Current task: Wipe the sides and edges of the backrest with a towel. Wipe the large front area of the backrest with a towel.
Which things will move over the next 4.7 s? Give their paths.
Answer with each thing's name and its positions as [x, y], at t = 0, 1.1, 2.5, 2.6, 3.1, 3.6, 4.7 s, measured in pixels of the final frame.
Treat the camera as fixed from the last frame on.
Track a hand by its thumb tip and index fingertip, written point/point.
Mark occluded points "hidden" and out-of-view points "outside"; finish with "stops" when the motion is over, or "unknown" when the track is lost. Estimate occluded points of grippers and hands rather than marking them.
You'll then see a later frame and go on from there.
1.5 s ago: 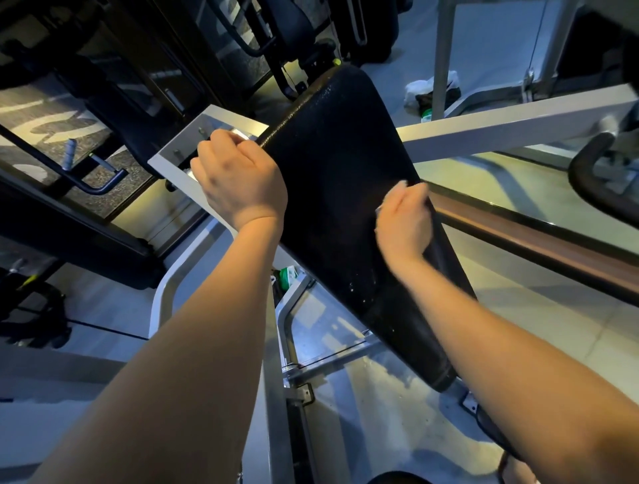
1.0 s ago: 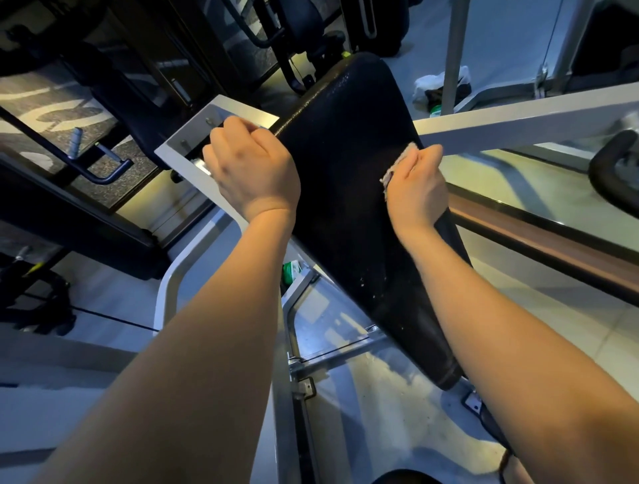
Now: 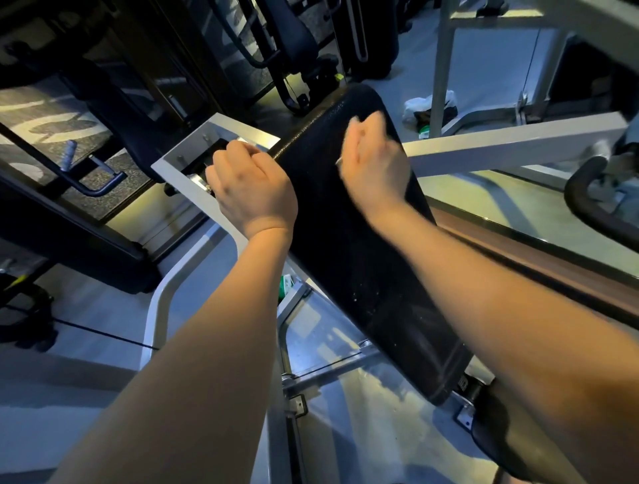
small crumpled whitish towel: [342, 155] [314, 150] [368, 321] [355, 287] [364, 287] [385, 271] [352, 244]
left hand: [248, 159]/[255, 160] [248, 160]/[257, 161] [285, 241]/[267, 238] [283, 239]/[266, 238] [281, 237]/[264, 234] [286, 243]/[264, 235] [281, 240]/[258, 234]
right hand: [360, 123]/[367, 137] [313, 127]/[324, 133] [373, 313]/[374, 311] [358, 284]/[362, 281] [369, 278]/[374, 282] [389, 259]/[394, 269] [360, 231]/[366, 241]

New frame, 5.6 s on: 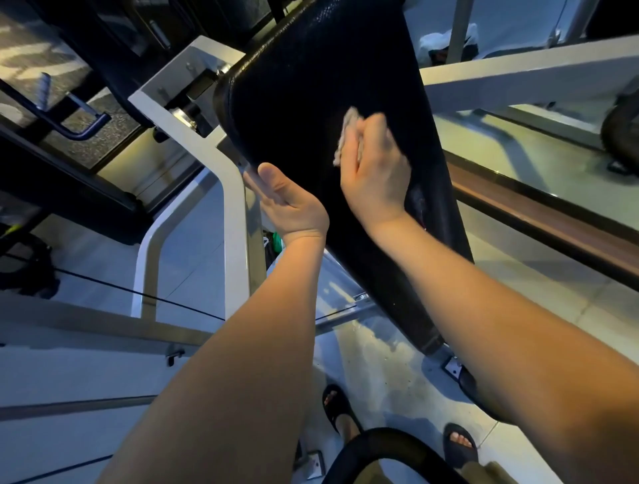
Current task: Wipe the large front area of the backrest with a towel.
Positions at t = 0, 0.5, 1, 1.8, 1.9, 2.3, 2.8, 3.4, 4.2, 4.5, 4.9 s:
small crumpled whitish towel: [346, 135] [403, 253] [393, 217] [434, 147] [436, 149] [428, 149] [458, 193] [450, 178] [449, 190] [452, 216] [430, 202]
left hand: [269, 169]/[247, 169] [346, 217]/[352, 182] [371, 196]/[375, 158] [372, 193]/[373, 160] stops
right hand: [357, 130]/[363, 139] [412, 238]/[416, 249] [402, 206]/[409, 216] [459, 134]/[454, 147] [449, 137]/[444, 149] [449, 134]/[444, 146] [458, 176]/[453, 194] [454, 170]/[465, 153] [452, 183]/[450, 188] [452, 222]/[448, 223] [435, 191]/[428, 204]

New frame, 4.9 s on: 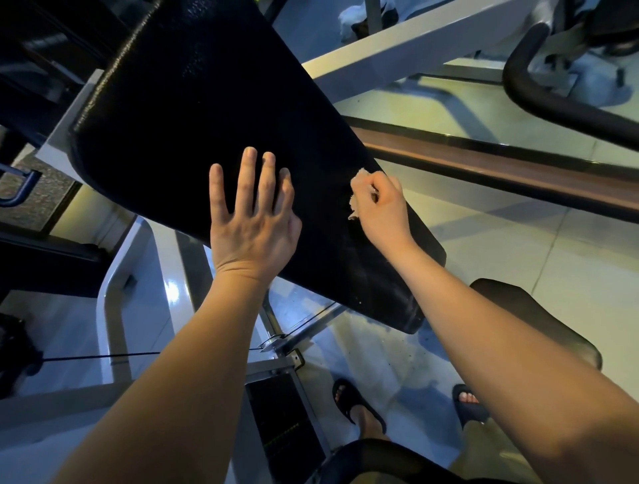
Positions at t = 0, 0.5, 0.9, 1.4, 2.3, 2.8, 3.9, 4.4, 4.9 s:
small crumpled whitish towel: [357, 194] [388, 209] [356, 201] [377, 214] [387, 181] [386, 188] [389, 219] [366, 241] [383, 224]
right hand: [359, 182]/[357, 195] [385, 203]/[382, 210] [356, 206]/[353, 209] [377, 225]/[372, 224] [389, 181]/[386, 177] [383, 182]/[380, 192] [388, 220]/[386, 222] [373, 235]/[376, 222] [378, 228]/[382, 220]

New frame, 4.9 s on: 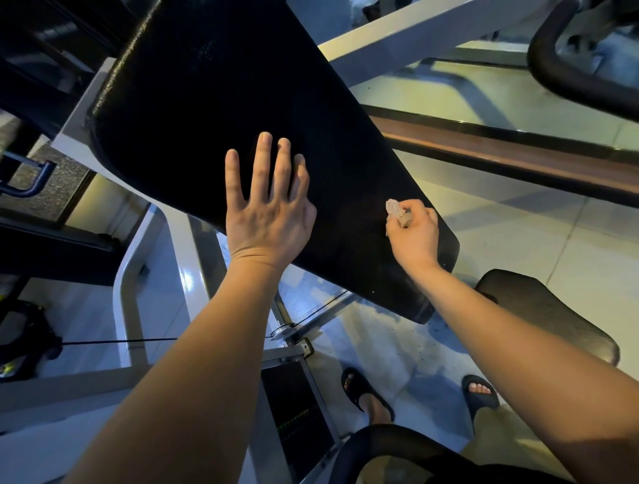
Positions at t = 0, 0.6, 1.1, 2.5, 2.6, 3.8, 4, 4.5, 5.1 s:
small crumpled whitish towel: [397, 212] [360, 260] [350, 262] [384, 314] [377, 284] [296, 320] [256, 319] [160, 268] [194, 221]
left hand: [303, 189]/[293, 154] [303, 189]/[293, 155] [303, 191]/[293, 154] [304, 198]/[293, 156] [303, 197]/[292, 156] [320, 343]/[287, 318] [226, 336]/[237, 329] [145, 281]/[137, 269] [190, 234]/[192, 228]
right hand: [392, 216]/[397, 208] [369, 271]/[361, 270] [361, 268]/[356, 269] [393, 321]/[388, 320] [386, 295]/[386, 295] [296, 292]/[298, 296] [262, 287]/[256, 272] [173, 229]/[165, 226] [196, 232]/[186, 213]

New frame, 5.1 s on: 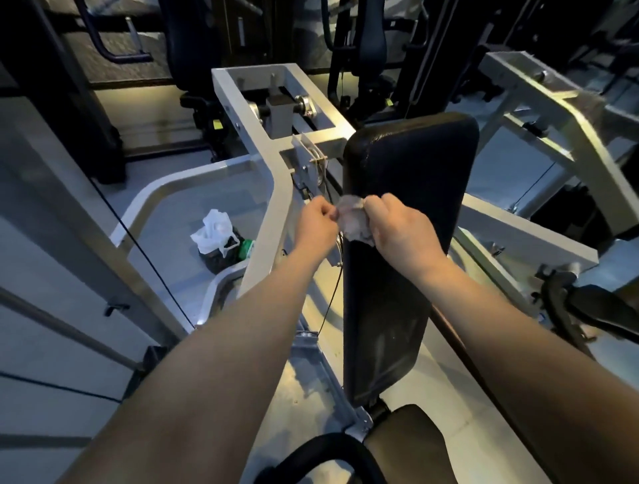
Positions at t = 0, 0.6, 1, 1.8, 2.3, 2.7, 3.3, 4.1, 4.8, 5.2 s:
small crumpled whitish towel: [353, 219] [357, 293] [372, 297] [336, 303] [324, 172] [370, 148] [339, 205] [351, 246] [350, 217] [342, 289]
left hand: [327, 219]/[335, 218] [344, 292]/[355, 274] [367, 304]/[364, 302] [315, 295]/[315, 307] [332, 173]/[326, 180] [385, 137]/[371, 134] [353, 205]/[318, 189] [344, 259]/[347, 240] [348, 236]/[347, 209] [341, 299]/[348, 283]
right hand: [365, 228]/[370, 215] [358, 246]/[354, 250] [354, 254]/[357, 250] [331, 310]/[336, 305] [384, 202]/[380, 193] [390, 117]/[387, 128] [375, 122]/[370, 128] [369, 125]/[359, 127] [369, 125]/[358, 126] [361, 150]/[352, 127]

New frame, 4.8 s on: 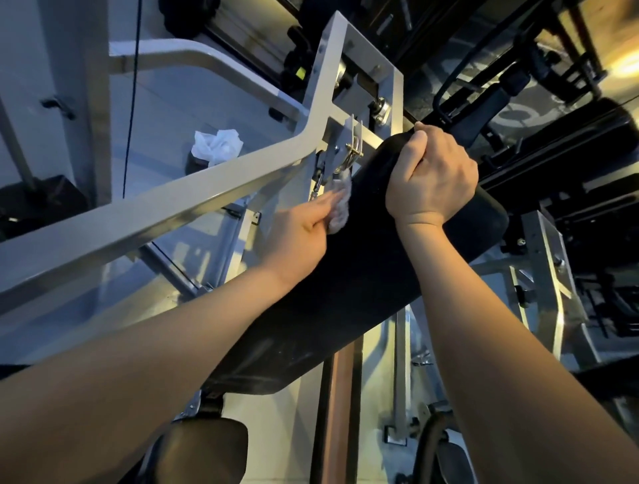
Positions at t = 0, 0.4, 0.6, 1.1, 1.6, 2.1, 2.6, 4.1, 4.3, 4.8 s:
small crumpled whitish towel: [337, 205] [272, 267] [317, 231] [318, 218] [310, 235] [247, 310] [260, 288] [244, 304] [297, 263] [314, 254]
left hand: [320, 219]/[340, 194] [264, 274]/[283, 265] [301, 241]/[317, 231] [310, 228]/[324, 214] [303, 234]/[310, 215] [249, 327]/[248, 328] [260, 294]/[274, 281] [247, 315]/[254, 307] [292, 267]/[305, 265] [308, 285]/[320, 265]
right hand: [428, 133]/[415, 131] [401, 146]/[411, 122] [357, 180]/[359, 172] [355, 179]/[361, 170] [356, 178]/[362, 170] [354, 182]/[361, 172] [353, 178]/[360, 170] stops

